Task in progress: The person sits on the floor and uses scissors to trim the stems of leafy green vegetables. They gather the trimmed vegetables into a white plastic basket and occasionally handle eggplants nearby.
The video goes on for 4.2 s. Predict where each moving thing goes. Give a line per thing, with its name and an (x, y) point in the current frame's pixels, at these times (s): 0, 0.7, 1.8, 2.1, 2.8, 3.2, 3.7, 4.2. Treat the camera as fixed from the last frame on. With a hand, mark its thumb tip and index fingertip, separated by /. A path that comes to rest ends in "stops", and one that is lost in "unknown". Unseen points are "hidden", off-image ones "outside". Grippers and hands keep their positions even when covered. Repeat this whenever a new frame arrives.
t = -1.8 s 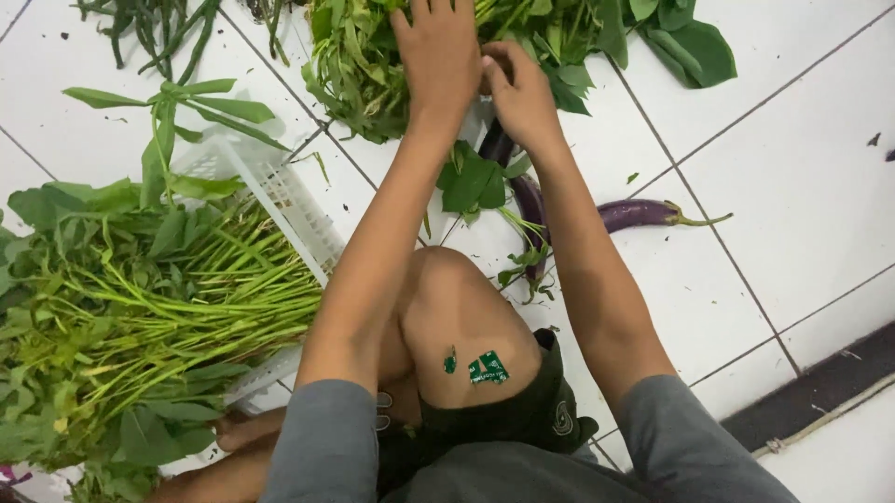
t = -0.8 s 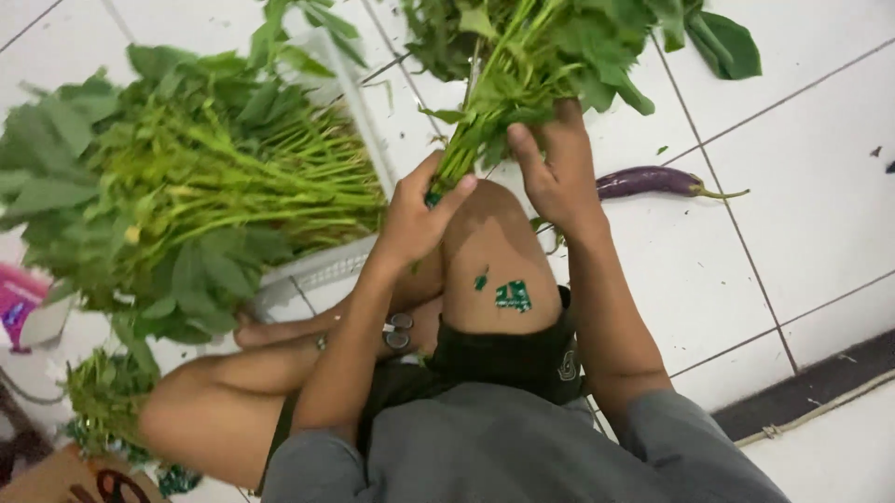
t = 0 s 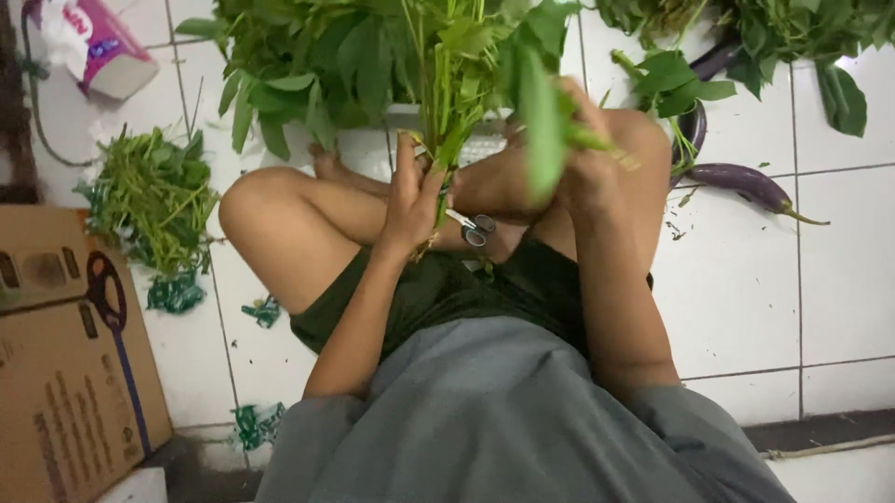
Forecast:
bunch of leafy greens: (454, 63) (387, 102) (402, 33) (426, 26) (374, 37) (378, 34) (378, 55) (374, 108)
stem with broad leaves: (559, 126) (602, 117) (550, 59) (546, 53) (605, 30) outside outside hidden
left hand: (440, 169)/(423, 132) (405, 169)/(403, 154) (422, 101)/(425, 113) (441, 108)/(451, 121) (401, 105)/(410, 88) (413, 98)/(408, 64) (426, 113)/(413, 85) (402, 149)/(410, 135)
right hand: (548, 137)/(559, 91) (605, 132)/(581, 123) (588, 87)/(554, 42) (542, 52)/(542, 67) (618, 6)/(595, 13) (559, 19)/outside (501, 118)/(501, 91) (482, 225)/(487, 224)

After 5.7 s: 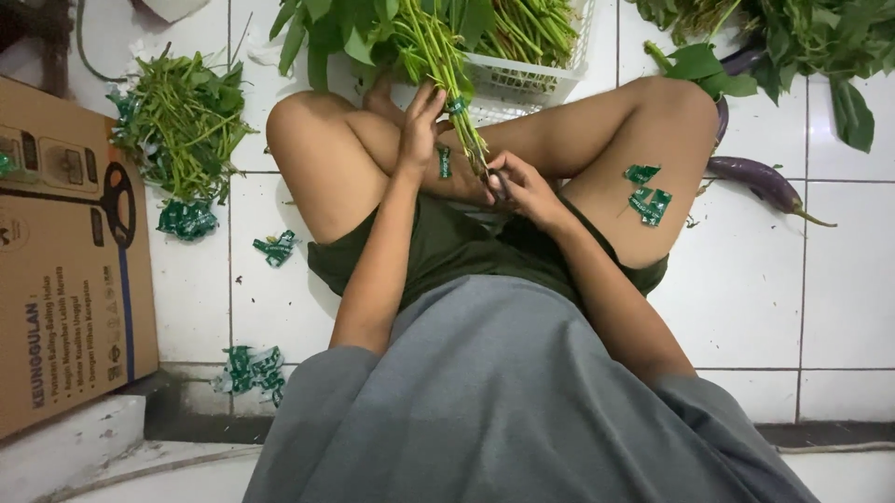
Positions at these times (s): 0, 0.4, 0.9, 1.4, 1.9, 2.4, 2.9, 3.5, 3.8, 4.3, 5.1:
bunch of leafy greens: (427, 39) (429, 39) (435, 43) (437, 43) (431, 43) (432, 49) (426, 48) (433, 50) (434, 49) (440, 54) (439, 62)
left hand: (441, 95)/(450, 80) (440, 92)/(449, 78) (444, 96)/(453, 82) (444, 95)/(456, 87) (438, 92)/(450, 87) (440, 98)/(450, 86) (436, 90)/(448, 92) (442, 91)/(454, 97) (448, 124)/(451, 84) (459, 123)/(455, 86) (457, 125)/(455, 92)

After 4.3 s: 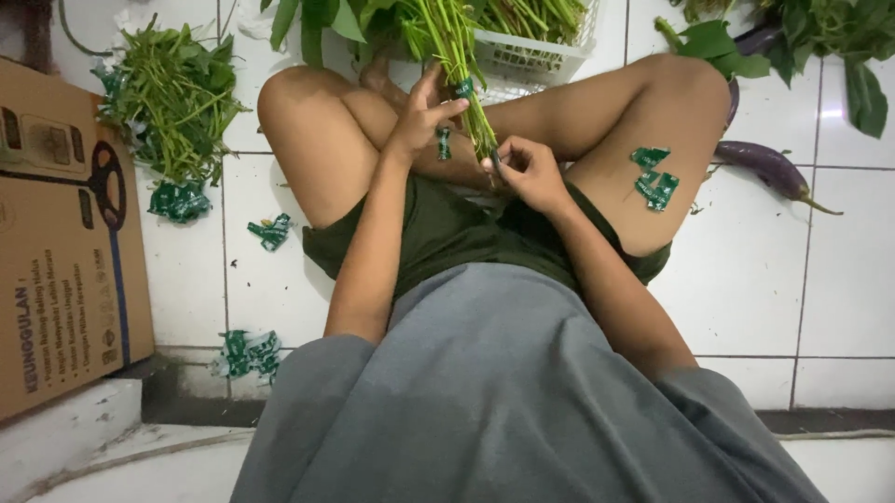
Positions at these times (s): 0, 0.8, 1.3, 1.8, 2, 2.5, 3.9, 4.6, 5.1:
bunch of leafy greens: (445, 28) (444, 36) (406, 32) (407, 2) (423, 3) (451, 5) (463, 48) stops
small scissors: (494, 155) (490, 148) (505, 141) (491, 161) (503, 145) (495, 166) stops
green tape tie: (463, 89) (463, 88) (431, 69) (443, 81) (448, 86) (460, 98) hidden (508, 111) (503, 107)
left hand: (464, 104)/(460, 63) (462, 105)/(461, 70) (427, 78)/(420, 48) (442, 62)/(441, 46) (451, 69)/(453, 51) (460, 85)/(463, 61) (505, 118)/(501, 103) (507, 106)/(499, 99) (493, 97)/(493, 91)
right hand: (488, 164)/(499, 171) (484, 162)/(496, 163) (514, 160)/(520, 143) (513, 179)/(512, 174) (516, 163)/(515, 158) (516, 161)/(518, 139) (508, 122)/(511, 117) (509, 124)/(511, 121) (510, 122)/(515, 109)

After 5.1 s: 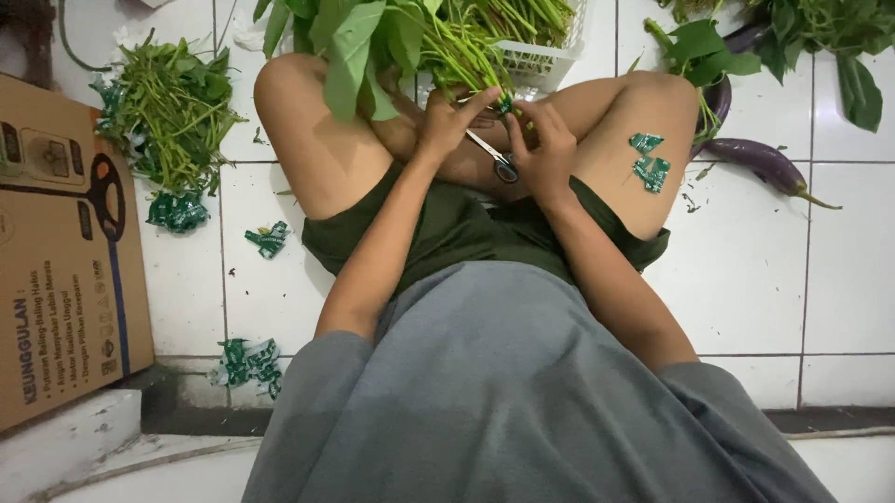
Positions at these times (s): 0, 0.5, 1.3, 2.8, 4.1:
left hand: (493, 96)/(493, 92) (497, 105)/(499, 99) (498, 108)/(497, 107) (489, 101)/(496, 102) (498, 114)/(492, 119)
right hand: (511, 118)/(514, 106) (504, 123)/(506, 115) (503, 126)/(510, 123) (502, 134)/(498, 120) (503, 131)/(510, 128)

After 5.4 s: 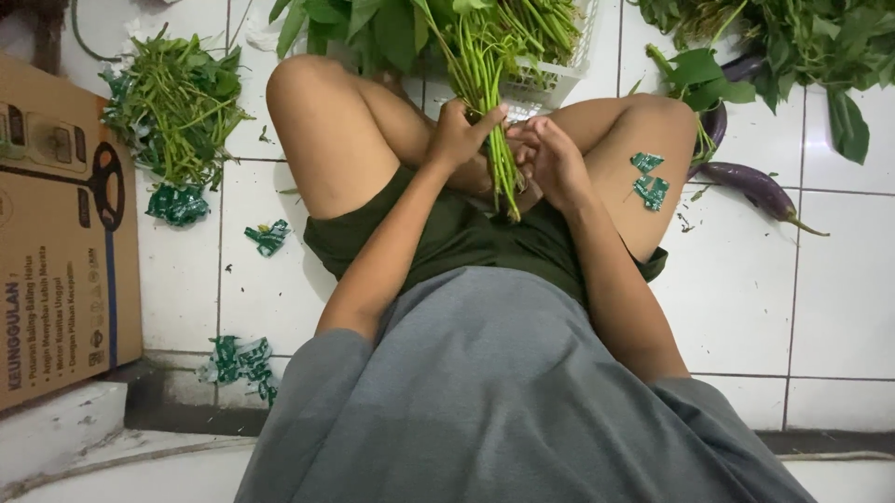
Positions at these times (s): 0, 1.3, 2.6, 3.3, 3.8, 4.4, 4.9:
bunch of leafy greens: (473, 59) (565, 34) (612, 11) outside outside outside outside
green tape tie: hidden (515, 112) hidden (494, 74) stops
left hand: (512, 99)/(488, 133) (501, 120)/(505, 115) (554, 112)/(558, 38) outside outside outside outside
right hand: (540, 124)/(529, 127) (543, 135)/(547, 131) (609, 78)/(619, 51) outside outside outside outside

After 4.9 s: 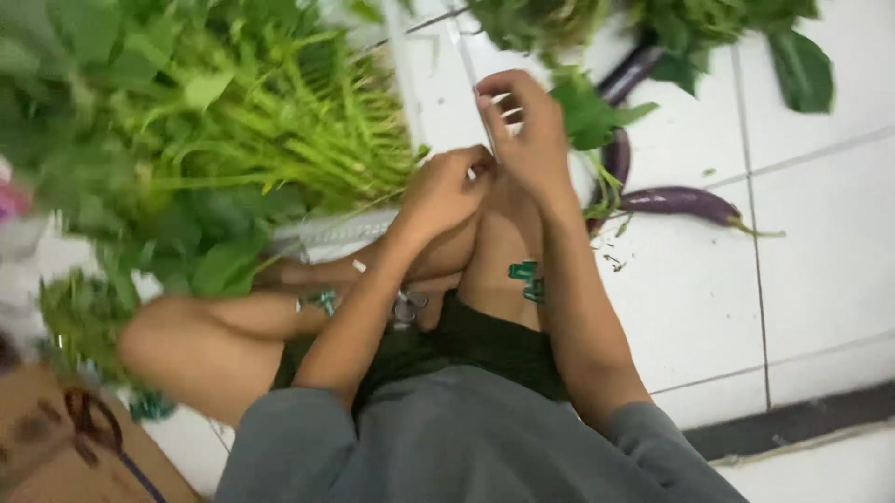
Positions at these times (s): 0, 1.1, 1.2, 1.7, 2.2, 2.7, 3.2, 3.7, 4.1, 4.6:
bunch of leafy greens: (259, 147) (264, 153) (264, 149) (256, 118) (244, 83) stops
thin stem with narrow leaves: hidden hidden hidden hidden hidden outside outside (644, 18) (662, 118) (691, 117)
left hand: (488, 181)/(486, 178) (289, 181)/(302, 210) (281, 180)/(298, 207) (317, 190)/(297, 168) (475, 143)/(477, 128) (642, 18)/outside outside outside (624, 2)/outside outside
right hand: (484, 108)/(482, 91) (365, 216)/(352, 203) (360, 219)/(349, 205) (358, 217)/(351, 202) (579, 41)/(571, 31) (662, 11)/(668, 5) (671, 18)/(673, 14) (658, 1)/(619, 5) (611, 55)/(618, 52) (658, 20)/(664, 10)

